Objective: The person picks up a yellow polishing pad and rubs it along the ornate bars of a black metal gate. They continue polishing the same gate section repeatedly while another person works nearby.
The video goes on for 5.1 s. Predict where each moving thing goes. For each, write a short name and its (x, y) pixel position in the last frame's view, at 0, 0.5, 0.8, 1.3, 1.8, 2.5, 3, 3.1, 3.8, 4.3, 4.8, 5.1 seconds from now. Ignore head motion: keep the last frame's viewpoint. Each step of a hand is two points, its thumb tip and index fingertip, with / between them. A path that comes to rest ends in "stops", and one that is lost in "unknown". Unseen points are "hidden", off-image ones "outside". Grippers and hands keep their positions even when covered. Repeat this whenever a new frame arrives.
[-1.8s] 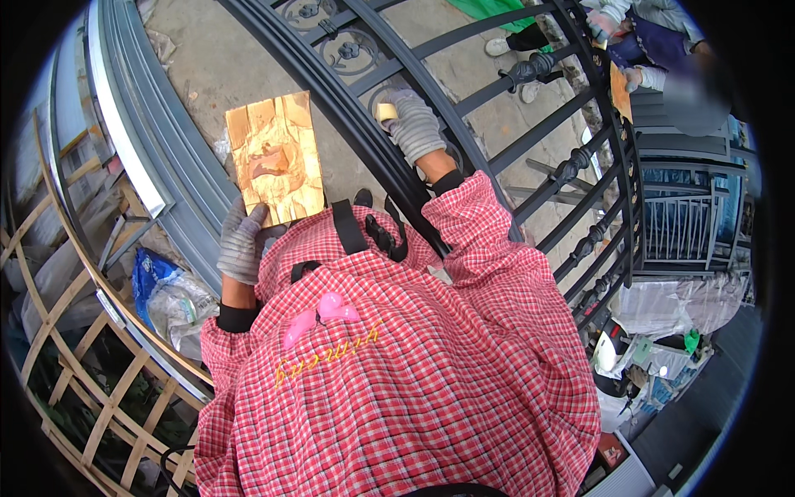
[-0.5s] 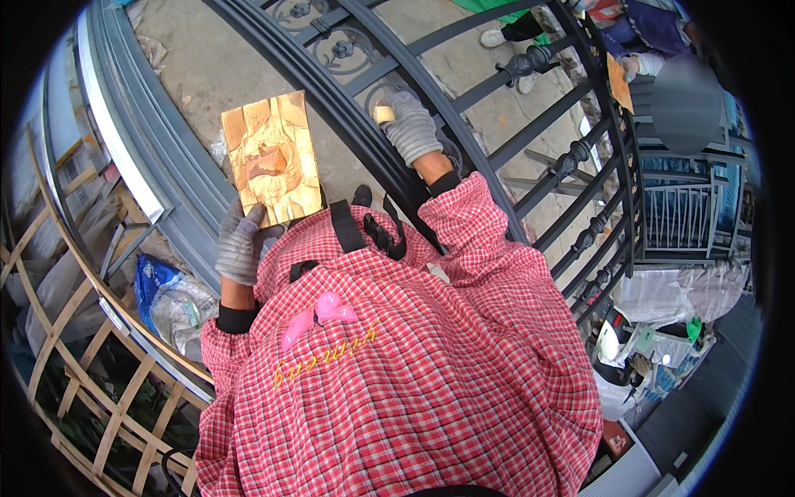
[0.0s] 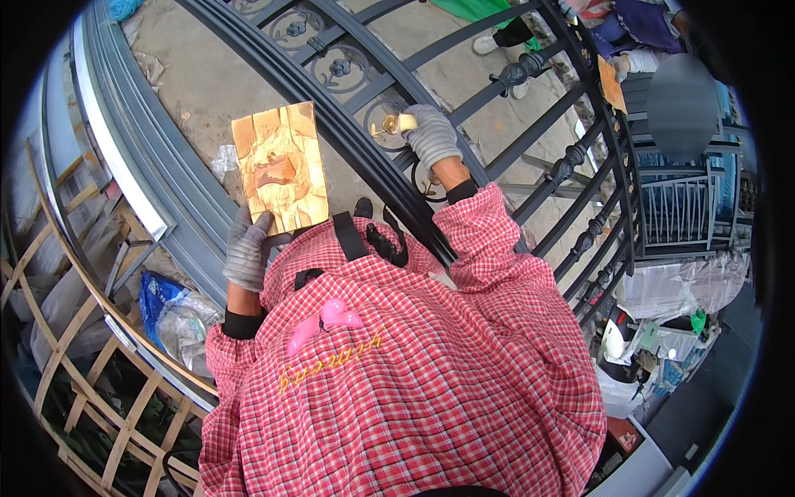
gold-coated cardboard palette: (281, 168) (288, 149) (269, 125) (225, 108) (218, 109) (219, 108) (220, 111) (220, 112) (219, 115) (214, 122) (208, 124) (185, 114)
yellow sponge pad: (405, 122) (303, 139) (319, 109) (393, 70) (367, 68) (360, 66) (359, 81) (359, 74) (362, 63) (363, 77) (370, 57) (331, 26)
left hand: (269, 213)/(268, 194) (271, 187)/(272, 173) (247, 161)/(256, 149) (207, 151)/(213, 137) (201, 150)/(208, 139) (202, 149)/(208, 137) (204, 151)/(211, 141) (204, 152)/(211, 141) (203, 154)/(209, 143) (201, 162)/(207, 150) (197, 164)/(202, 152) (172, 151)/(179, 141)
right hand: (403, 130)/(407, 115) (301, 156)/(304, 133) (318, 123)/(323, 98) (383, 79)/(397, 63) (358, 75)/(368, 62) (355, 76)/(364, 60) (359, 87)/(357, 70) (359, 82)/(359, 64) (363, 69)/(363, 56) (365, 84)/(362, 66) (368, 65)/(370, 49) (327, 36)/(335, 19)

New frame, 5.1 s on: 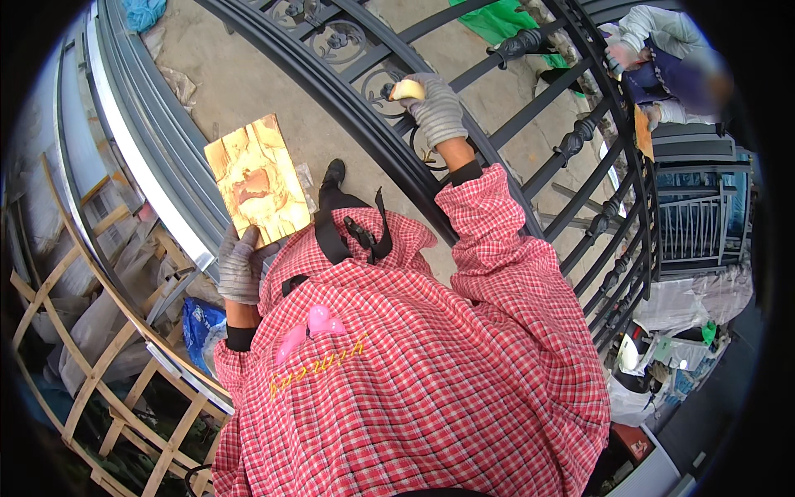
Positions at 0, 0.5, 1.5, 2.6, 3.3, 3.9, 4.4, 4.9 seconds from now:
gold-coated cardboard palette: (257, 181) (250, 165) (243, 168) (249, 144) (273, 106) (240, 74) (230, 81) (228, 85)
yellow sponge pad: (407, 89) (393, 83) (394, 98) (390, 107) (305, 89) (367, 46) (356, 45) (354, 56)
left hand: (251, 226)/(251, 207) (241, 209)/(243, 194) (235, 212)/(238, 197) (236, 186)/(242, 173) (252, 144)/(260, 135) (221, 113)/(230, 101) (211, 116)/(220, 108) (211, 123)/(220, 116)
right hand: (403, 100)/(411, 80) (393, 94)/(397, 77) (395, 105)/(390, 90) (395, 113)/(393, 95) (308, 99)/(308, 72) (354, 56)/(358, 38) (350, 55)/(354, 43) (351, 61)/(356, 46)

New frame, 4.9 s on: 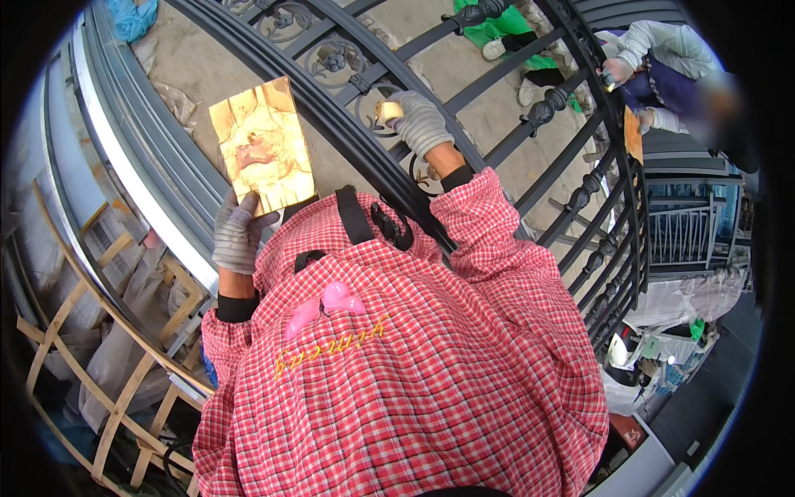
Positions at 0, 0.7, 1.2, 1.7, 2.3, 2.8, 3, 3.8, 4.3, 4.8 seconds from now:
gold-coated cardboard palette: (263, 147) (261, 150) (258, 151) (253, 153) (235, 151) (232, 148) (232, 147) (233, 146) (237, 142) (217, 112)
yellow sponge pad: (390, 111) (391, 115) (400, 96) (408, 109) (339, 65) (344, 71) (351, 69) (360, 66) (331, 65) (225, 114)
left hand: (252, 193)/(256, 179) (251, 195)/(254, 180) (248, 197)/(250, 182) (243, 196)/(246, 181) (226, 194)/(229, 178) (223, 191)/(226, 177) (222, 190)/(225, 176) (224, 189)/(228, 177) (227, 182)/(231, 168) (204, 155)/(212, 141)
right hand: (388, 116)/(391, 99) (393, 123)/(389, 107) (395, 105)/(395, 90) (408, 113)/(408, 97) (339, 73)/(337, 54) (346, 79)/(341, 62) (354, 72)/(351, 57) (359, 71)/(360, 59) (324, 77)/(327, 62) (238, 112)/(228, 94)

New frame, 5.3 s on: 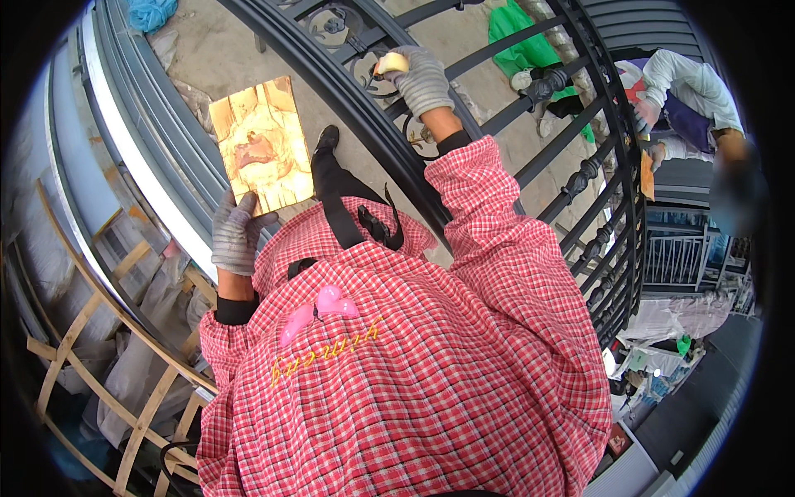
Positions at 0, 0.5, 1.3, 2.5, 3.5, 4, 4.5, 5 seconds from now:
gold-coated cardboard palette: (262, 147) (248, 139) (247, 140) (247, 140) (246, 109) (219, 109) (217, 120) (215, 125)
yellow sponge pad: (391, 63) (384, 79) (374, 77) (381, 70) (273, 110) (339, 22) (333, 41) (326, 30)
left hand: (250, 193)/(252, 177) (238, 185)/(239, 170) (235, 185)/(236, 170) (234, 185)/(236, 170) (233, 153)/(235, 140) (211, 156)/(214, 145) (209, 165)/(210, 156) (207, 170)/(209, 160)
right hand: (386, 74)/(393, 57) (384, 83)/(387, 68) (375, 84)/(376, 65) (382, 76)/(383, 60) (281, 119)/(271, 95) (334, 31)/(341, 17) (335, 39)/(338, 27) (325, 36)/(327, 19)

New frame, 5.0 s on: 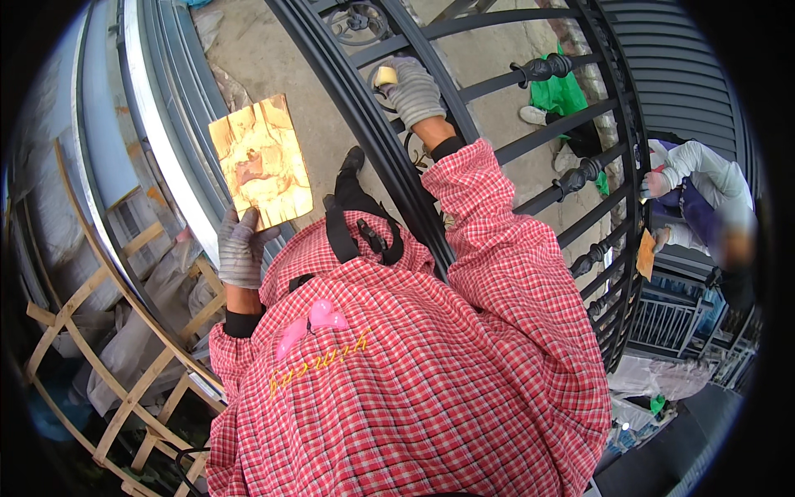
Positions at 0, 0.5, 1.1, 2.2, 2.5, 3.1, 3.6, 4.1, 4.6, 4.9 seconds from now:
gold-coated cardboard palette: (261, 162) (259, 164) (255, 161) (212, 130) (221, 75) (222, 66) (226, 68) stops
yellow sponge pad: (385, 76) (406, 83) (385, 79) (400, 54) (378, 34) (375, 30) (372, 44) (357, 52) (364, 49) (368, 36)
left hand: (250, 210)/(250, 194) (249, 209)/(249, 194) (245, 209)/(246, 194) (202, 175)/(206, 164) (199, 117)/(206, 109) (200, 103)/(207, 96) (204, 106)/(210, 99) stops
right hand: (383, 83)/(388, 64) (406, 87)/(408, 73) (386, 86)/(391, 69) (393, 63)/(407, 42) (371, 42)/(386, 23) (371, 35)/(378, 23) (372, 44)/(377, 30) (360, 56)/(359, 40) (369, 52)/(370, 36) (372, 40)/(373, 26)

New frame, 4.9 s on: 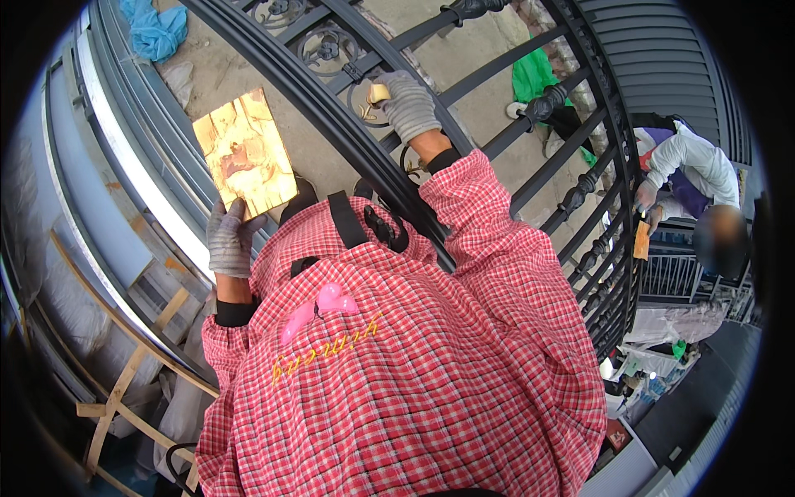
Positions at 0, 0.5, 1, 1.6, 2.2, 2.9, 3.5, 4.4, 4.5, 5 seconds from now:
gold-coated cardboard palette: (246, 155) (234, 159) (227, 162) (227, 160) (226, 158) (224, 156) (224, 151) (226, 139) (226, 136) (213, 111)
yellow sponge pad: (379, 93) (351, 50) (339, 56) (346, 60) (353, 63) (337, 65) (366, 64) (346, 58) (288, 83) (218, 110)
left hand: (238, 201)/(236, 186) (229, 201)/(229, 189) (223, 203)/(224, 193) (222, 203)/(222, 191) (219, 199)/(219, 189) (218, 198)/(219, 186) (216, 193)/(218, 182) (213, 178)/(218, 166) (214, 173)/(219, 162) (193, 147)/(198, 136)
right hand: (383, 98)/(382, 82) (350, 58)/(349, 42) (337, 63)/(336, 47) (350, 64)/(348, 49) (353, 68)/(355, 53) (338, 70)/(337, 53) (361, 72)/(363, 55) (341, 70)/(351, 46) (287, 96)/(289, 64) (223, 114)/(216, 93)

